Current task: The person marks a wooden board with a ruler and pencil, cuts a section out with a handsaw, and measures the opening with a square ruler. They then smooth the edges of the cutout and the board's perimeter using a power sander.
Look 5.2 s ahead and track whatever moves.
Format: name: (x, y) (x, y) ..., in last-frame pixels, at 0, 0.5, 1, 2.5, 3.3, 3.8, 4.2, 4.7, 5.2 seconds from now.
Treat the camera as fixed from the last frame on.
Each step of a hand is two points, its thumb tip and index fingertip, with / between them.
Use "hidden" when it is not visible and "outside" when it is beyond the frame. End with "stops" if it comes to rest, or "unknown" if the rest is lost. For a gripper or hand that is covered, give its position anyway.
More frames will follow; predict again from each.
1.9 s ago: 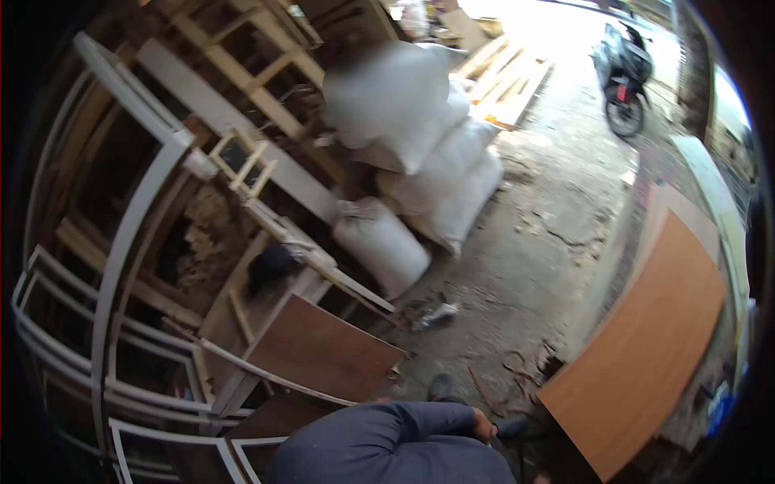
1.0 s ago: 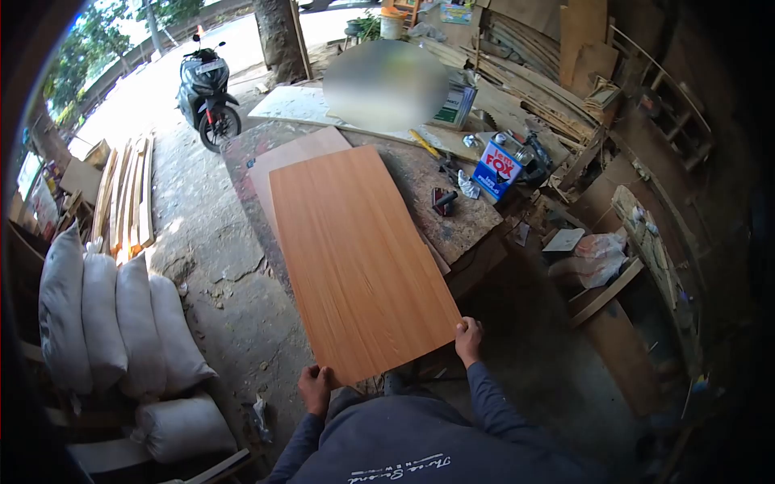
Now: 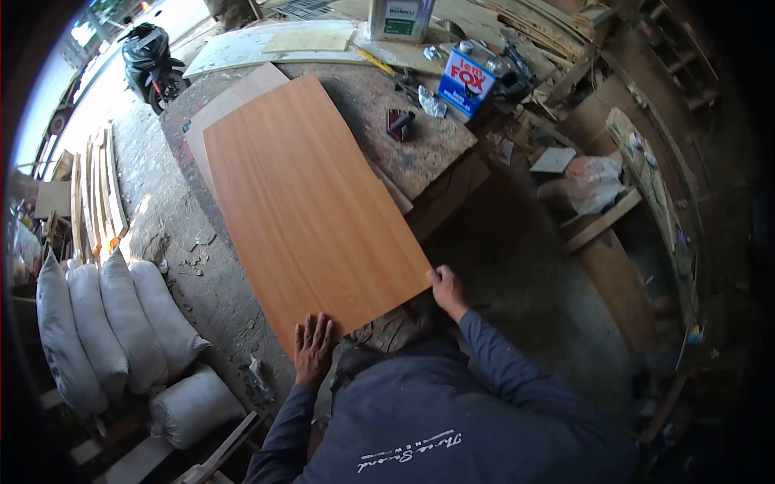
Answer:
orange wood-grain laminated board: (309, 212) (303, 216) (300, 216) (300, 216) (299, 214) (304, 197) (301, 202) (314, 206) (312, 210)
angle grinder with sanding disc: hidden hidden hidden (508, 54) (531, 160) (443, 135) (433, 141) (436, 142) (455, 128)
left hand: (331, 345)/(327, 323) (365, 297)/(337, 295) (407, 316)/(381, 295) (438, 335)/(432, 347) (302, 351)/(306, 344) (349, 324)/(359, 320) (380, 312)/(383, 311) (398, 306)/(401, 305) (312, 353)/(313, 338)
right hand: (428, 272)/(435, 275) (500, 286)/(502, 276) (501, 289)/(502, 284) (513, 63)/(518, 63) (528, 138)/(523, 145) (440, 134)/(447, 136) (432, 139)/(440, 137) (440, 146)/(444, 136) (444, 136)/(445, 141)

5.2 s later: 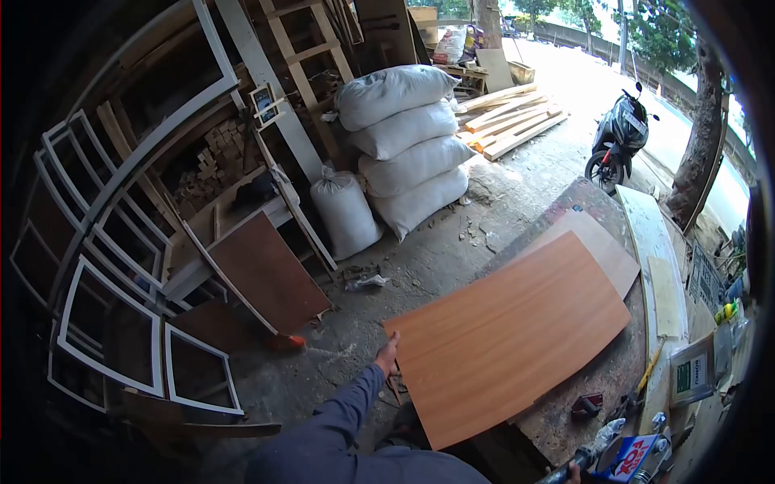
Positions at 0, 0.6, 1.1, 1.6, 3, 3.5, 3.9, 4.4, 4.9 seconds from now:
orange wood-grain laminated board: (515, 339) (499, 324) (517, 327) (543, 330) (552, 348) (516, 332) (500, 316) (474, 313) (481, 317)
angle grinder with sanding disc: (581, 460) (556, 479) (557, 452) (556, 438) (594, 431) (591, 433) (591, 433) (591, 433) hidden
steel square ruler with orange handle: (666, 466) (666, 466) (666, 466) (666, 466) (665, 472) (674, 462) hidden (658, 411) (537, 357)
left hand: (395, 330)/(406, 334) (392, 301)/(387, 308) (444, 413)/(466, 387) (470, 399)/(502, 387) (568, 458)/(579, 440) (448, 392)/(447, 398) (415, 361)/(419, 359) (375, 290)/(382, 293) (416, 261)/(420, 263)
right hand: (573, 448)/(569, 450) (548, 463)/(543, 465) (555, 447)/(551, 451) (557, 444)/(570, 454) (664, 451)/(660, 457) (671, 452)/(668, 456) unknown

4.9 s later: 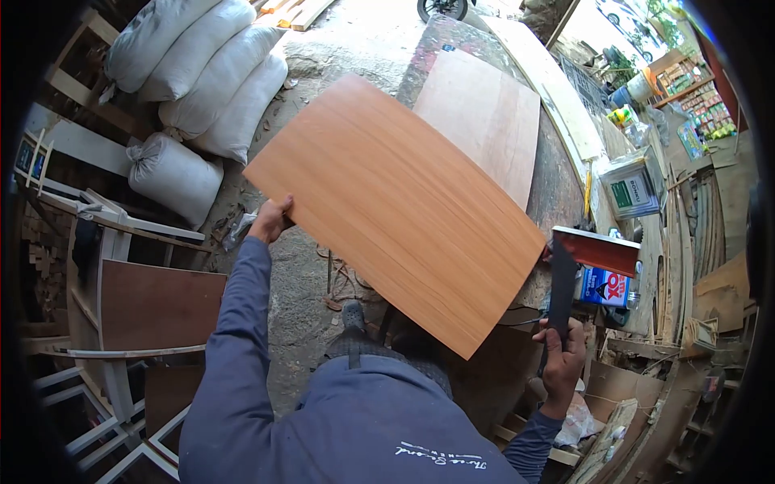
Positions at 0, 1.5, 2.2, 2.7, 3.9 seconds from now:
orange wood-grain laminated board: (400, 212) (396, 177) stops
steel square ruler with orange handle: (562, 288) (303, 240) (314, 219) stops
left hand: (290, 194)/(294, 191) (282, 270)/(305, 258) (311, 240)/(311, 220) (309, 241)/(317, 217) (320, 239)/(323, 217)
right hand: (552, 329)/(554, 321) (302, 233)/(294, 231) (292, 214)/(319, 200) (293, 213)/(317, 203) (302, 229)/(319, 219)

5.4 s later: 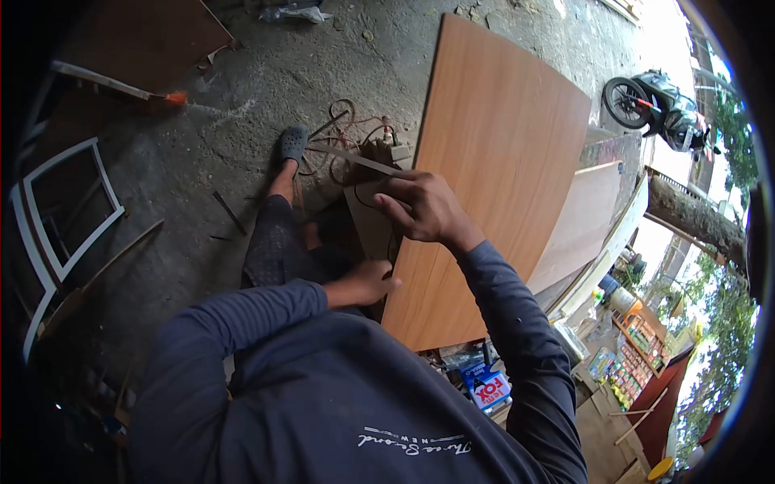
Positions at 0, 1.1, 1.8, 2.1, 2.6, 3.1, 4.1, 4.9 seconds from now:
orange wood-grain laminated board: (490, 188) (490, 188) (490, 188) (490, 188) (490, 188) (490, 188) (490, 188) (463, 232)
steel square ruler with orange handle: (366, 162) (392, 273) (386, 263) (382, 264) (388, 267) (383, 254) (363, 292) (468, 304)
left hand: (399, 284)/(384, 277) (392, 257)/(404, 267) (384, 253)/(399, 260) (377, 253)/(397, 259) (385, 260)/(402, 260) (381, 247)/(390, 265) (379, 309)/(376, 296) (404, 240)/(404, 232)
right hand: (377, 199)/(393, 201) (412, 336)/(429, 335) (405, 328)/(425, 328) (405, 326)/(426, 324) (414, 331)/(432, 330) (406, 306)/(418, 303) (374, 324)/(382, 317) (515, 387)/(497, 373)

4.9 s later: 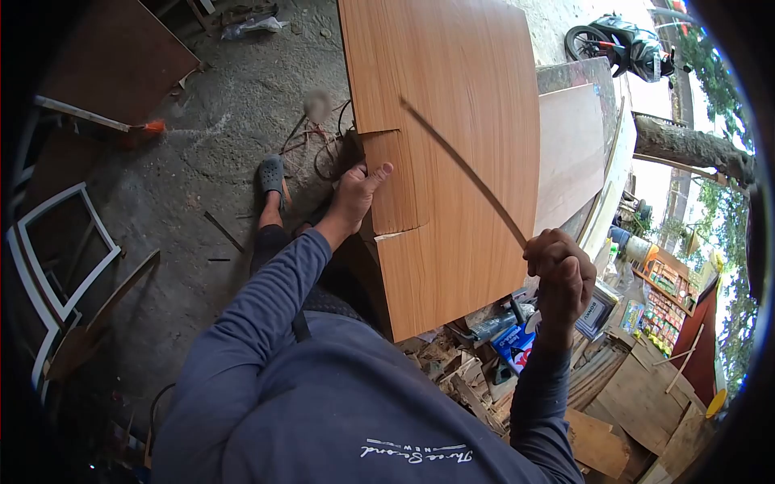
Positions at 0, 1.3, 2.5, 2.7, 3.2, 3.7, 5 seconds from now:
orange wood-grain laminated board: (454, 163) (430, 103) (430, 103) (429, 99) (429, 102) (446, 120) (442, 110)
steel square ruler with orange handle: (472, 175) (371, 128) (359, 120) (334, 113) (330, 123) (355, 145) (409, 126)
left hand: (390, 164)/(389, 164) (324, 129)/(346, 129) (348, 151)/(363, 147) (385, 162)/(392, 162) (386, 168)/(391, 168) (390, 179)/(394, 184) (342, 141)/(355, 125)
right hand: (570, 262)/(539, 268) (407, 157)/(444, 152) (389, 167)/(407, 159) (380, 158)/(395, 153) (351, 181)/(365, 169) (431, 220)/(465, 214) (421, 161)/(446, 157)

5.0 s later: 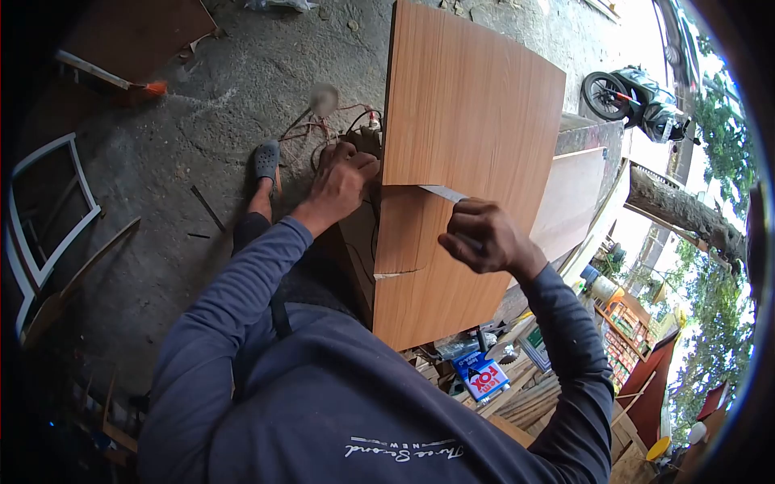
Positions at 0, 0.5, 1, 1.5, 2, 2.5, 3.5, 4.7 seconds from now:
orange wood-grain laminated board: (466, 173) (466, 173) (466, 173) (470, 210) (441, 222) (444, 226) stops
steel square ruler with orange handle: (436, 190) (439, 187) (354, 193) (528, 316) (527, 307) (470, 364) (454, 370) (392, 302)
left hand: (362, 178)/(378, 164) (354, 174)/(378, 162) (285, 163)/(279, 145) (402, 248)/(392, 241) (386, 274)/(374, 272) (357, 258)/(381, 262) (360, 292)/(374, 285) (349, 276)/(354, 272)
right hand: (445, 240)/(466, 240) (447, 225)/(470, 226) (354, 280)/(375, 270) (559, 401)/(538, 396) (460, 332)/(471, 339) (514, 400)/(492, 398) (467, 412)/(481, 404) (413, 355)/(432, 345)

